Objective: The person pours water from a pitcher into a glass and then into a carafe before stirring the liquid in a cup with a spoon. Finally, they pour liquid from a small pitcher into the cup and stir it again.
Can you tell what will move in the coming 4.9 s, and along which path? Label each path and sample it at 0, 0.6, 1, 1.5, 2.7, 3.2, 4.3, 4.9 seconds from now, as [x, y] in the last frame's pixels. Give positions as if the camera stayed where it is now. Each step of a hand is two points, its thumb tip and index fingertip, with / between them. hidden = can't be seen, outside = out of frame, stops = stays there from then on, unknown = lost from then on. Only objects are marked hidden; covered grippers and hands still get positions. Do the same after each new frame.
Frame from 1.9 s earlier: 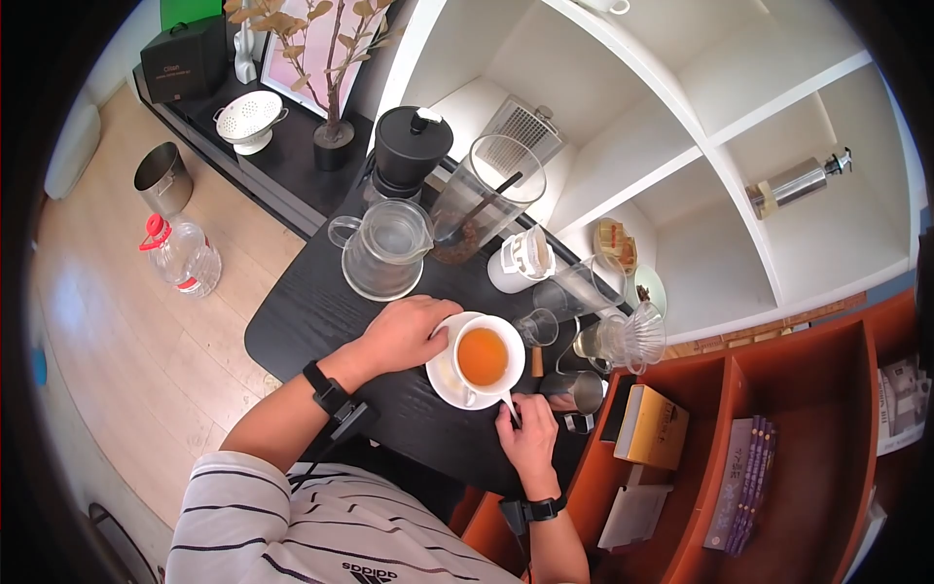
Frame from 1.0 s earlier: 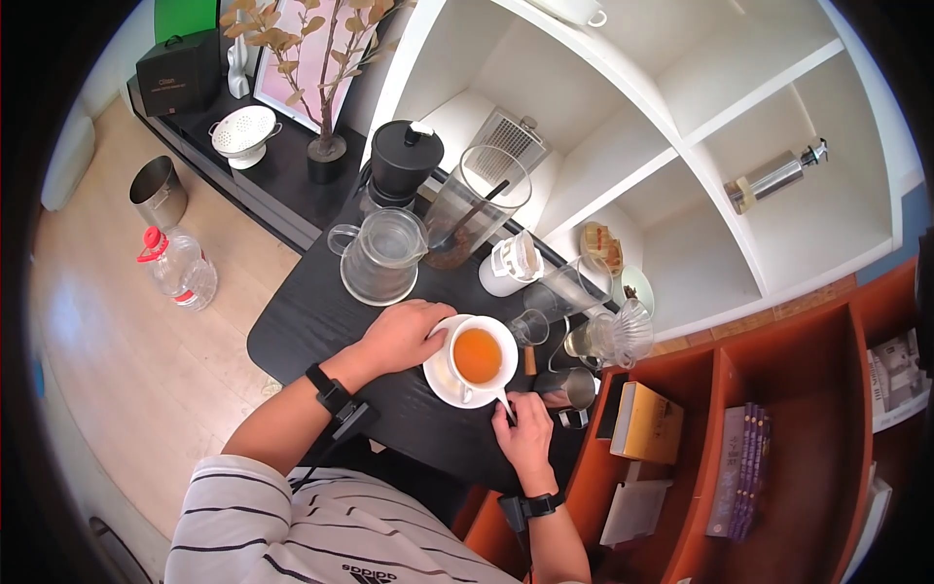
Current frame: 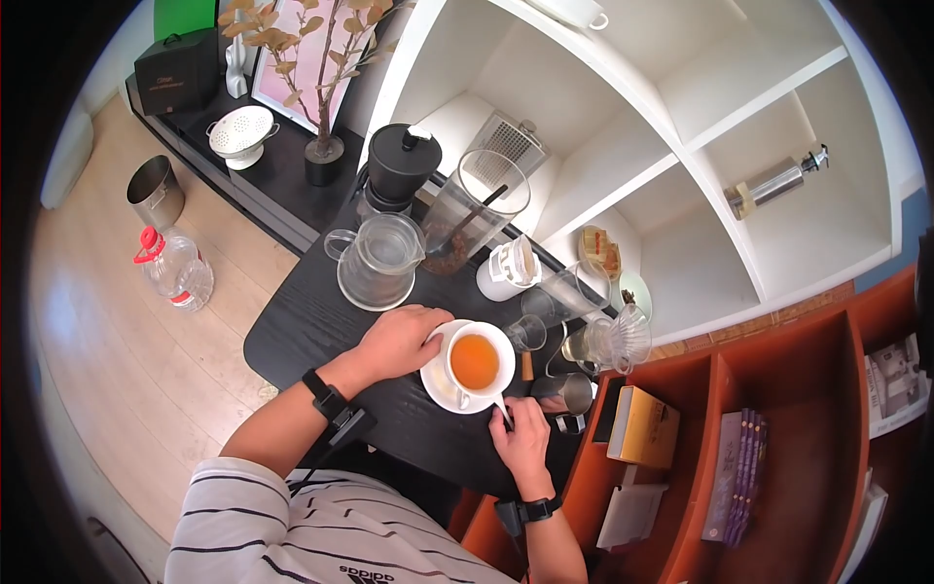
white cup of tea: [477, 361] [477, 361] [477, 361] [477, 361] [477, 361] [506, 367] [490, 364] [461, 352]
left hand: [441, 339]/[451, 320] [442, 339]/[453, 319] [441, 339]/[452, 320] [442, 338]/[453, 318] [445, 331]/[457, 323] [489, 383]/[499, 314] [473, 401]/[503, 322] [431, 353]/[435, 324]

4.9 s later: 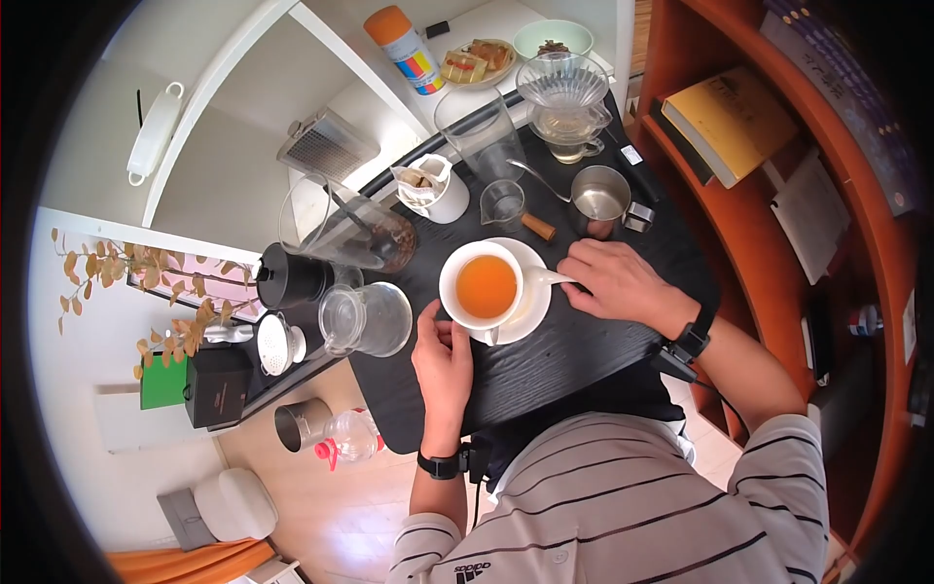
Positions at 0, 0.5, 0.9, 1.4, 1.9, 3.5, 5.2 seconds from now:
left hand: [458, 322]/[437, 300] [461, 314]/[450, 299] [463, 315]/[452, 297] [465, 319]/[454, 300] [444, 322]/[430, 305] [520, 327]/[454, 247] [474, 344]/[454, 338]

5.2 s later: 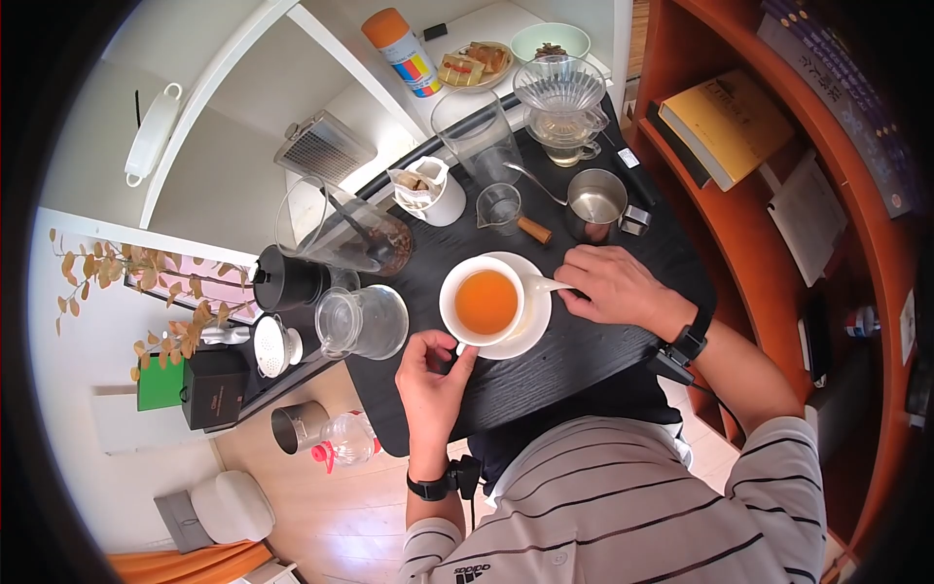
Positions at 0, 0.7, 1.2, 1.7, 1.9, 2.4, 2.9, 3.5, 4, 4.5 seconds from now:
left hand: [471, 348]/[451, 341] [461, 340]/[472, 351] [455, 334]/[470, 341] [453, 329]/[469, 340] [451, 328]/[465, 338] [442, 327]/[456, 333] [441, 331]/[455, 337] [450, 330]/[464, 337] [451, 331]/[462, 337] [429, 322]/[437, 325]

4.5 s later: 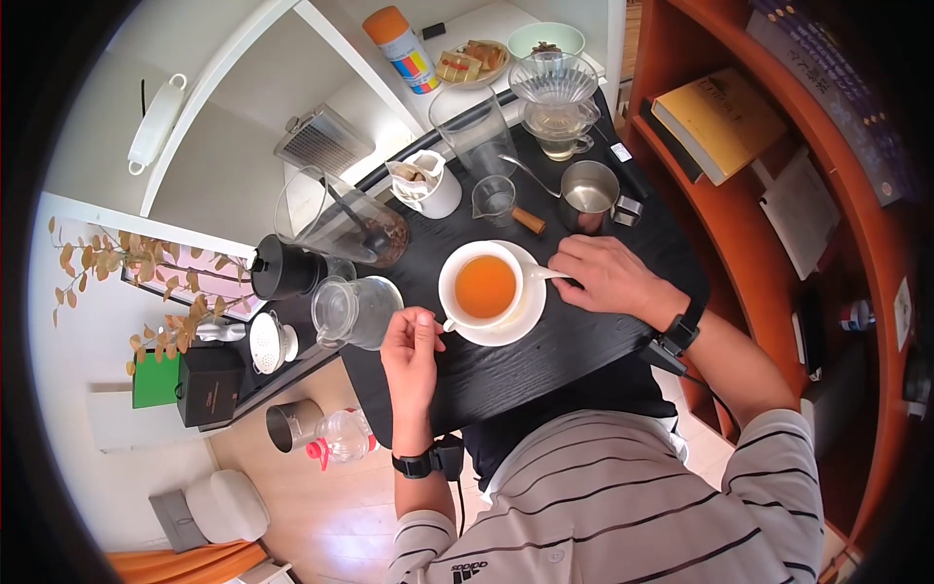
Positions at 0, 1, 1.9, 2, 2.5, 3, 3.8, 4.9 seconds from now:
left hand: [425, 310]/[433, 314] [441, 295]/[435, 287] [441, 303]/[434, 297] stops

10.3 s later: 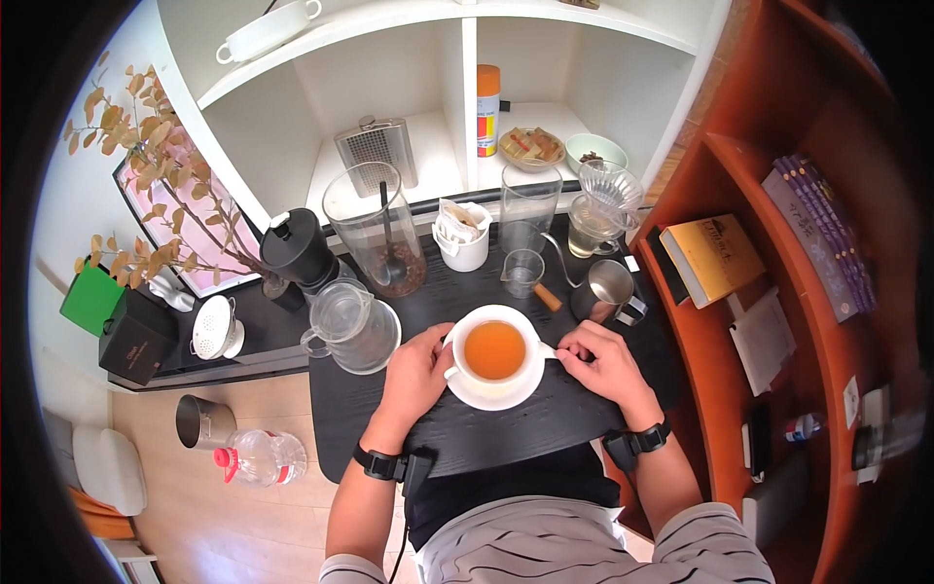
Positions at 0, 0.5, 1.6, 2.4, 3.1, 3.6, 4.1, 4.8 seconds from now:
right hand: [562, 355]/[565, 348] [568, 347]/[570, 344] [605, 330]/[603, 331] [644, 304]/[643, 297] [632, 309]/[633, 302] [640, 306]/[641, 299] stops

